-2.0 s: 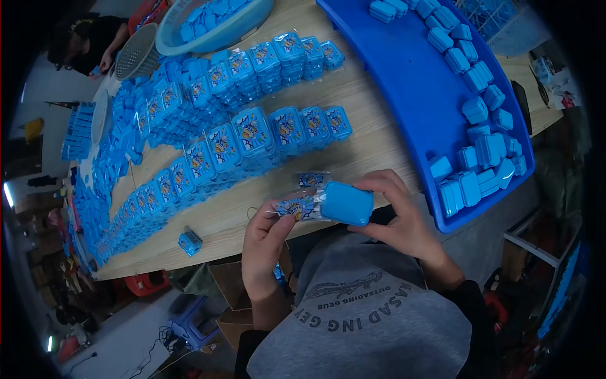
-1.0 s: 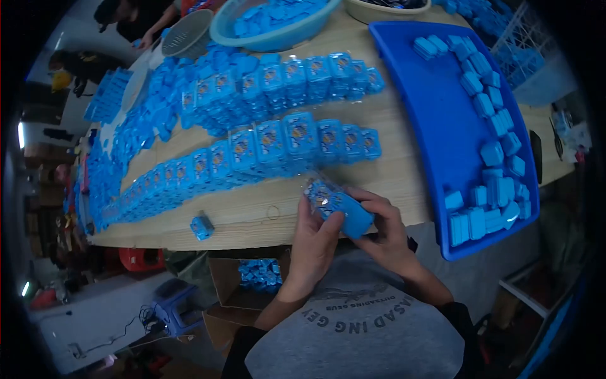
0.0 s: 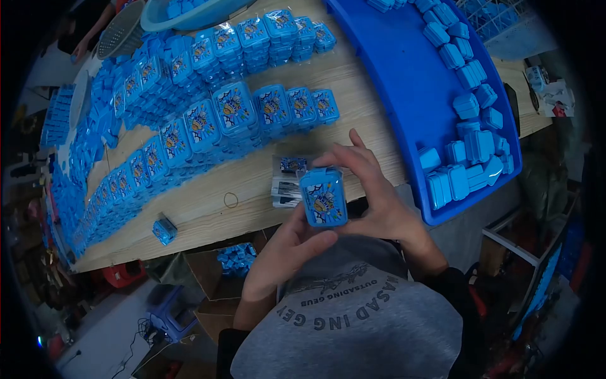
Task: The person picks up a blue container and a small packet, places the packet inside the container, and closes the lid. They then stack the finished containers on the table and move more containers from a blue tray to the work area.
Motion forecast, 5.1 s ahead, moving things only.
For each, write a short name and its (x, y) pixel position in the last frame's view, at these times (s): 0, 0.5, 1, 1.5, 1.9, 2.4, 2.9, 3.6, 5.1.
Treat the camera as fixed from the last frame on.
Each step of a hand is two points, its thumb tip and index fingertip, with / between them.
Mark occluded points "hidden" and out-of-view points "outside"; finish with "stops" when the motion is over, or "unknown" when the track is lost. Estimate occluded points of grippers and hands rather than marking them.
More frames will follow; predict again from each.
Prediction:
blue plastic container: (324, 197) (287, 36) (226, 40) (189, 47) (170, 53) stops
clear printed plastic bag: (323, 196) (287, 35) (225, 39) (189, 46) (170, 52) stops
blue plastic container: (429, 158) (429, 158) (429, 158) (429, 158) (429, 158) (429, 158) (422, 128) (300, 190) (342, 175)
clear printed plastic bag: (292, 176) (292, 176) (292, 176) (292, 176) (292, 176) (292, 176) (296, 173) (281, 185) (274, 199)
left hand: (330, 231)/(318, 193) outside outside outside outside (286, 178)/(272, 173) (275, 174)/(275, 176) (270, 182)/(265, 177) (258, 215)/(255, 205)
right hand: (326, 230)/(330, 145) (273, 71)/outside (183, 71)/(168, 40) (185, 60)/(166, 29) (404, 52)/(412, 17) (438, 156)/(439, 127) (417, 151)/(428, 112) (312, 205)/(313, 173) (343, 214)/(353, 148)

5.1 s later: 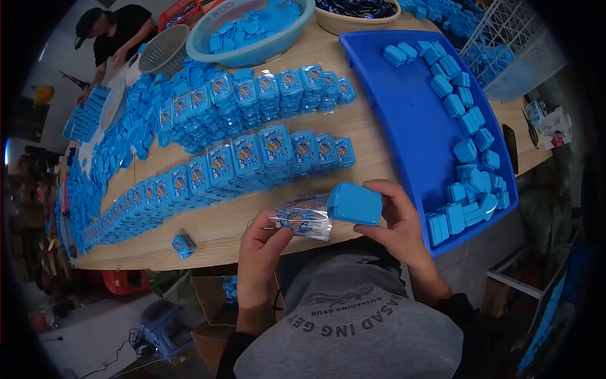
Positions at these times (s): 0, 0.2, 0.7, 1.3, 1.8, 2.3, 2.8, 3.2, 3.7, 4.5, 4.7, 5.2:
blue plastic container: (356, 204) (349, 217) (343, 210) (317, 218) (315, 232) (245, 80) stops
clear printed plastic bag: (303, 219) (302, 219) (318, 209) (313, 215) (314, 231) (245, 79) stops
blue plastic container: (454, 218) (454, 218) (454, 218) (454, 218) (454, 218) (454, 218) (454, 218) (454, 218) (454, 218) (433, 166) (359, 213) (335, 231)
clear printed plastic bag: hidden hidden hidden hidden hidden (313, 211) (309, 208) (315, 210) (299, 197) (291, 206) (306, 222) (312, 233)
clear printed plastic bag: hidden hidden hidden hidden hidden hidden hidden hidden hidden (292, 194) (257, 212) (257, 212)
left hand: (289, 230)/(288, 222) (295, 235)/(293, 221) (308, 227)/(253, 201) (327, 233)/(324, 215) (320, 251)/(317, 222) (309, 209)/(290, 200) (292, 207)/(291, 205) (298, 211)/(294, 208) (282, 202)/(281, 202) (278, 210)/(283, 209) (277, 225)/(283, 222) (307, 249)/(296, 231)
right hand: (355, 235)/(366, 183) (352, 239)/(357, 197) (343, 232)/(352, 191) (331, 240)/(326, 195) (321, 257)/(300, 203) (241, 101)/(234, 56) (393, 139)/(394, 103) (427, 193)/(428, 165) (428, 193)/(427, 174) (431, 182)/(435, 160) (373, 221)/(362, 196) (346, 245)/(340, 211)

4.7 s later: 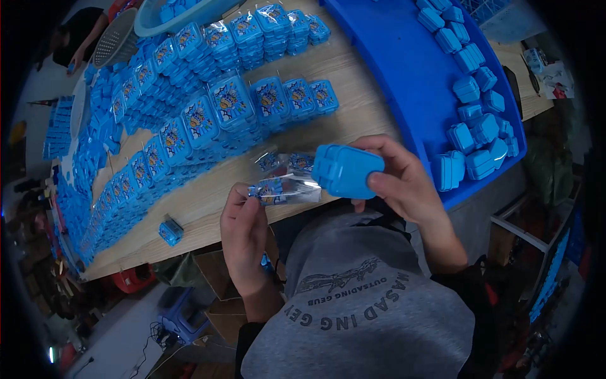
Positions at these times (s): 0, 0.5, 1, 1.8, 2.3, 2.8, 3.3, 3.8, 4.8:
blue plastic container: (348, 171) (321, 196) (297, 195) (323, 113) hidden hidden hidden hidden hidden
clear printed plastic bag: (283, 190) (290, 206) (282, 190) (326, 112) hidden hidden hidden hidden hidden
blue plastic container: (451, 170) (451, 170) (451, 170) (451, 170) (451, 170) (451, 170) (442, 170) (328, 199) (265, 228)
clear printed plastic bag: (269, 163) (269, 163) (269, 163) (269, 163) (269, 163) (269, 163) (225, 209) (223, 228) (230, 230)
left hand: (248, 199)/(256, 194) (287, 227)/(270, 205) (302, 210)/(279, 175) (274, 231)/(265, 190) (296, 345)/(314, 353) (228, 184)/(218, 184) (235, 216)/(233, 215) (237, 231)/(236, 225) (238, 220)/(235, 223)
right hand: (368, 182)/(350, 149) (336, 213)/(324, 170) (319, 226)/(310, 167) (323, 151)/(318, 61) (251, 40)/(234, 8) (456, 157)/(461, 118) (445, 192)/(439, 144) (341, 229)/(313, 166) (258, 240)/(253, 215)

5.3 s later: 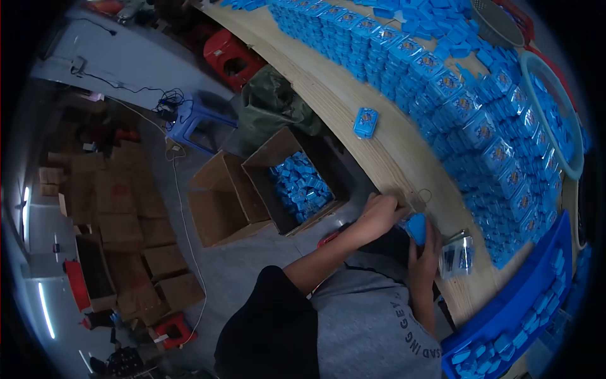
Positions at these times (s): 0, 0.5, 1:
blue plastic container: (415, 227) (467, 250) (461, 264)
clear printed plastic bag: (405, 207) (429, 216) (444, 232)
left hand: (405, 213)/(400, 208) (423, 218)/(422, 218) (441, 230)/(439, 233)
right hand: (412, 241)/(429, 220) (456, 266)/(482, 253) (448, 281)/(478, 262)

